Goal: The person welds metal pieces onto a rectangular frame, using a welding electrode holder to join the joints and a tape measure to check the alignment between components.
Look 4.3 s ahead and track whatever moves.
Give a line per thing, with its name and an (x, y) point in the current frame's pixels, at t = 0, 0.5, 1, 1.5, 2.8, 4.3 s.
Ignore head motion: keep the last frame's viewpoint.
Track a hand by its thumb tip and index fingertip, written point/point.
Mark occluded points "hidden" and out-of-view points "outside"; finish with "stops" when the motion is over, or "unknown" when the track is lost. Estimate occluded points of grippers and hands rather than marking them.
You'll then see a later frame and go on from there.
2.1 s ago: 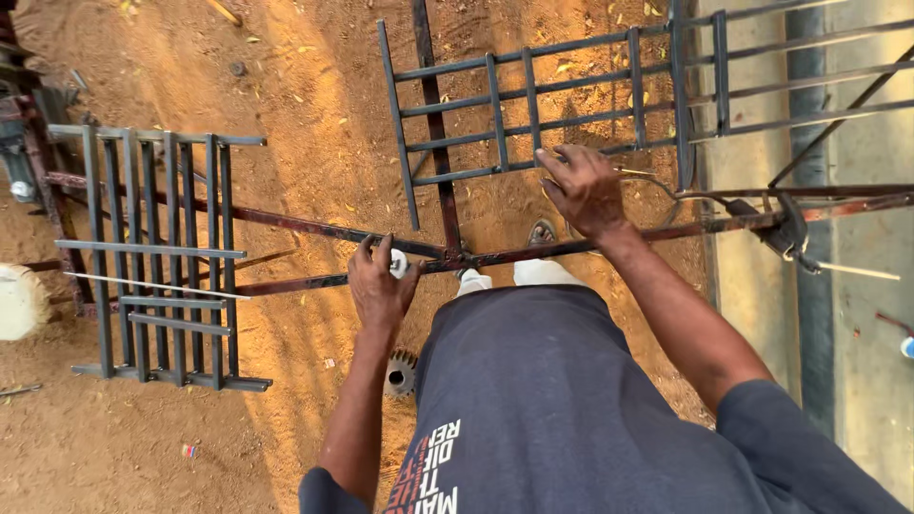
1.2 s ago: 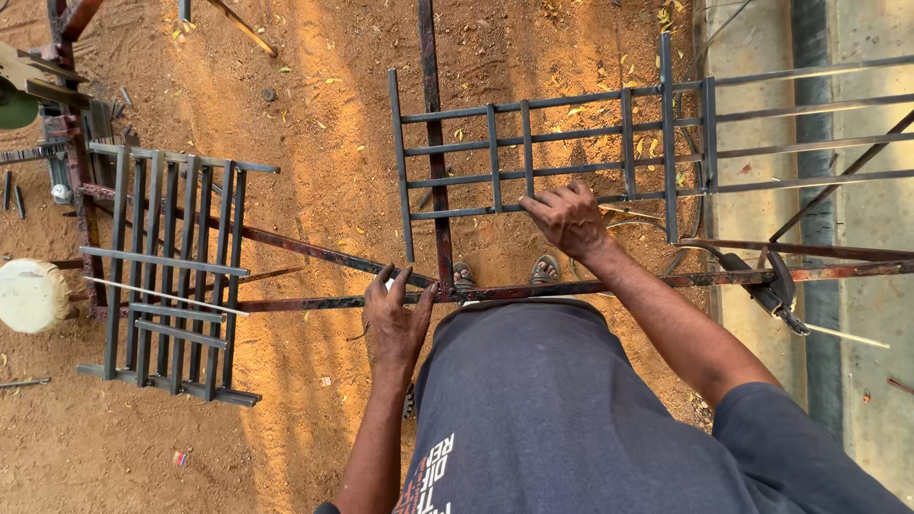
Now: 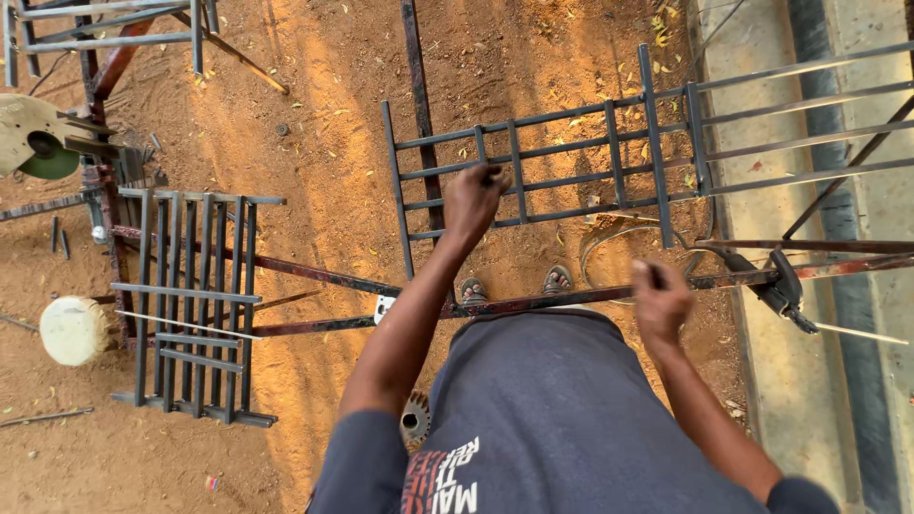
black welding electrode holder: (775, 288) (780, 286) (758, 308) (571, 200) (534, 203) (530, 201)
left hand: (507, 177)/(497, 170) (517, 171)/(506, 168) (495, 181)/(495, 183) (497, 180)/(495, 182) (488, 191)/(486, 193) (487, 187)/(488, 187)
right hand: (638, 265)/(645, 263) (782, 251)/(802, 264) (749, 285)/(796, 292) (535, 217)/(562, 193) (497, 227)/(551, 182) (492, 230)/(543, 180)

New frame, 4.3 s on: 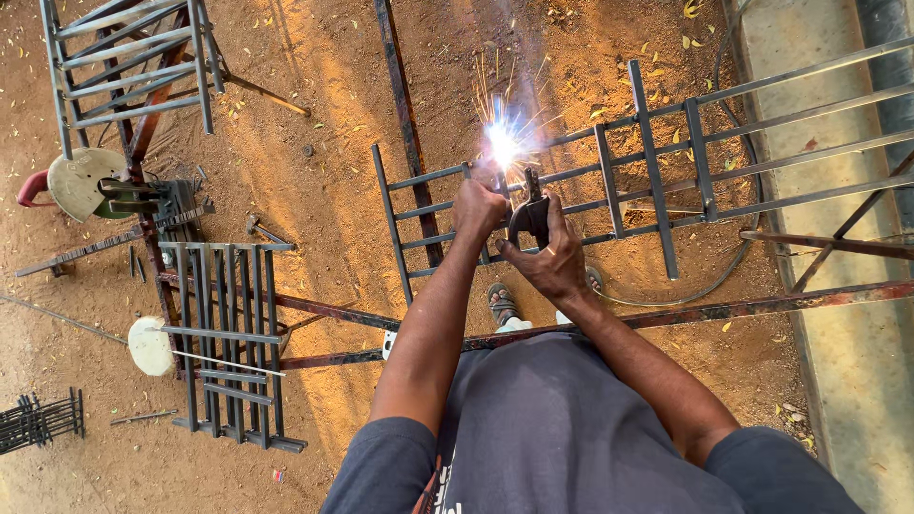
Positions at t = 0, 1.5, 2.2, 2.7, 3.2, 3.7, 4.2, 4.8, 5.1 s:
black welding electrode holder: (534, 216) (502, 336) (498, 331) (493, 330) (499, 334) (503, 339) (691, 324) (699, 260) (632, 271)
left hand: (501, 199)/(503, 199) (508, 166)/(506, 169) (503, 155)/(499, 161) (497, 162)/(499, 160) (504, 157)/(502, 159) (499, 157)/(494, 164) (488, 165)/(487, 168) (608, 305)/(608, 281) (588, 342)/(590, 342)
right hand: (500, 246)/(550, 191) (493, 343)/(518, 322) (489, 337)/(512, 317) (484, 336)/(510, 315) (489, 336)/(504, 317) (494, 348)/(521, 321) (720, 313)/(688, 294) (683, 272)/(671, 259) (591, 282)/(625, 255)

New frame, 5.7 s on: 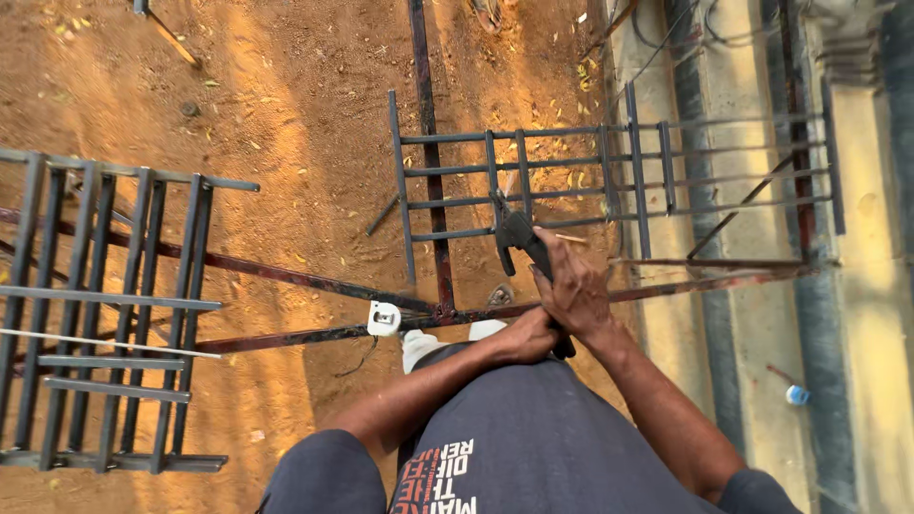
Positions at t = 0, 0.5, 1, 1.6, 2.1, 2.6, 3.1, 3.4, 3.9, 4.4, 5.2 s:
black welding electrode holder: (524, 240) (524, 224) (524, 224) (526, 222) (528, 224) (534, 224) (512, 225) stops
left hand: (564, 335)/(573, 344) (586, 308)/(590, 307) (587, 307)/(586, 308) (590, 307)/(590, 313) (588, 306)/(590, 312) (574, 303)/(573, 308) (509, 263)/(507, 253) (509, 264)/(508, 252) (513, 264)/(515, 252) stops
right hand: (534, 267)/(541, 224) (540, 256)/(540, 218) (542, 256)/(543, 220) (544, 255)/(543, 218) (547, 256)/(546, 217) (546, 253)/(547, 215) (534, 250)/(533, 218) stops

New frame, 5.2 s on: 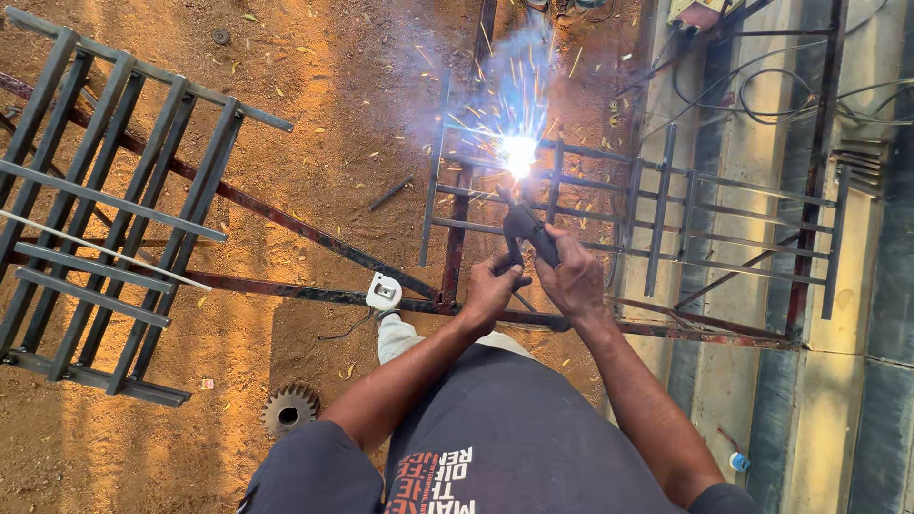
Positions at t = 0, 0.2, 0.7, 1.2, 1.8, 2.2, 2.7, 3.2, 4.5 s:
black welding electrode holder: (526, 228) (527, 230) (565, 251) (556, 262) (549, 261) (541, 270) (548, 259) (545, 259) (574, 266)
left hand: (519, 268)/(521, 257) (520, 266)/(523, 256) (540, 274)/(534, 260) (548, 280)/(539, 264) (538, 277)/(527, 260) (521, 282)/(499, 289) (532, 280)/(522, 265) (537, 281)/(526, 263) (567, 288)/(553, 271)
right hand: (537, 254)/(549, 227) (537, 254)/(550, 226) (548, 274)/(559, 264) (540, 280)/(541, 272) (533, 277)/(537, 267) (530, 281)/(534, 275) (535, 280)/(543, 266) (530, 281)/(539, 266) (558, 281)/(565, 271)

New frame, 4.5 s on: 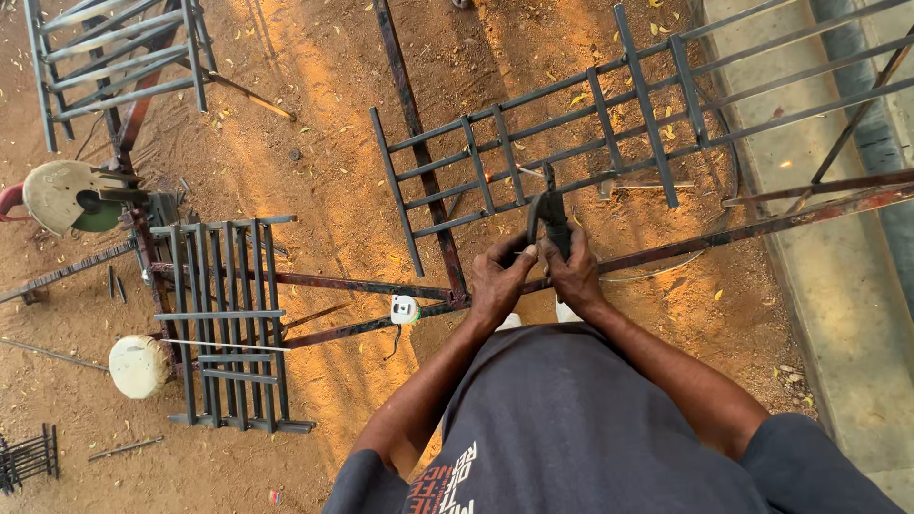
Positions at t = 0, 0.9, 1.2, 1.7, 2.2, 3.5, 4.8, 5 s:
black welding electrode holder: (551, 218) (546, 219) (544, 218) (552, 218) (550, 256) (534, 251) (546, 250) (561, 246)
left hand: (533, 250)/(527, 235) (528, 250)/(522, 235) (529, 250)/(521, 233) (535, 251)/(528, 234) (538, 290)/(542, 281) (514, 285)/(513, 271) (526, 287)/(522, 269) (546, 282)/(536, 261)
right hand: (544, 240)/(560, 224) (541, 243)/(555, 228) (540, 241)/(555, 226) (549, 241)/(563, 221) (561, 279)/(567, 249) (535, 272)/(545, 257) (543, 272)/(555, 255) (556, 264)/(568, 249)

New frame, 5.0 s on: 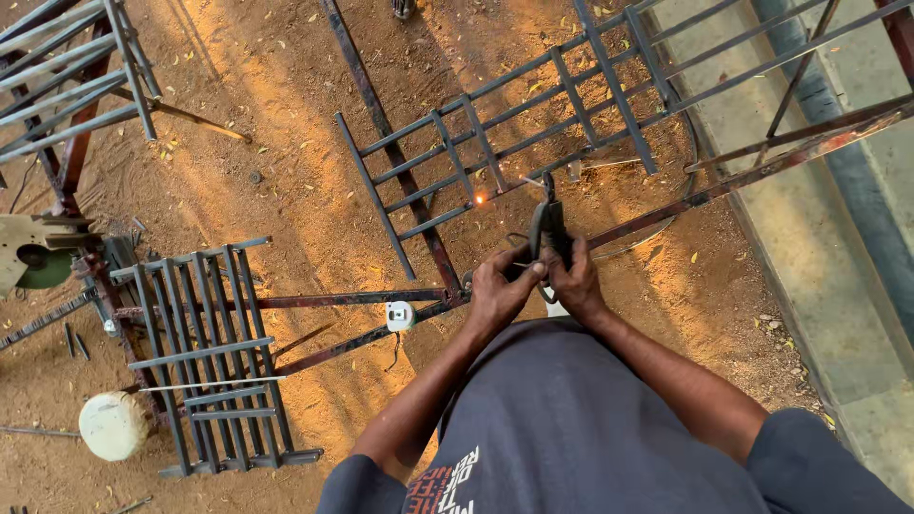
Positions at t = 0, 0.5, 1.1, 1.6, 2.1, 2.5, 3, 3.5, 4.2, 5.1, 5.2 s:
black welding electrode holder: (550, 230) (537, 230) (532, 233) (537, 234) (548, 201) (463, 177) (455, 153) (464, 143) (470, 146) (493, 133) (496, 134)
left hand: (541, 267)/(528, 248) (530, 267)/(519, 251) (523, 270)/(515, 254) (526, 268)/(519, 252) (534, 250)/(526, 235) (485, 218)/(484, 211) (475, 196)/(473, 180) (481, 195)/(480, 176) (484, 198)/(484, 181) (509, 182)/(509, 170) (513, 185)/(510, 170)
right hand: (547, 248)/(556, 233) (537, 252)/(545, 236) (533, 254)/(542, 242) (539, 253)/(546, 239) (558, 227)/(572, 204) (488, 196)/(470, 158) (471, 168)/(459, 139) (484, 160)/(477, 129) (492, 161)/(488, 132) (512, 150)/(509, 118) (513, 150)/(511, 119)

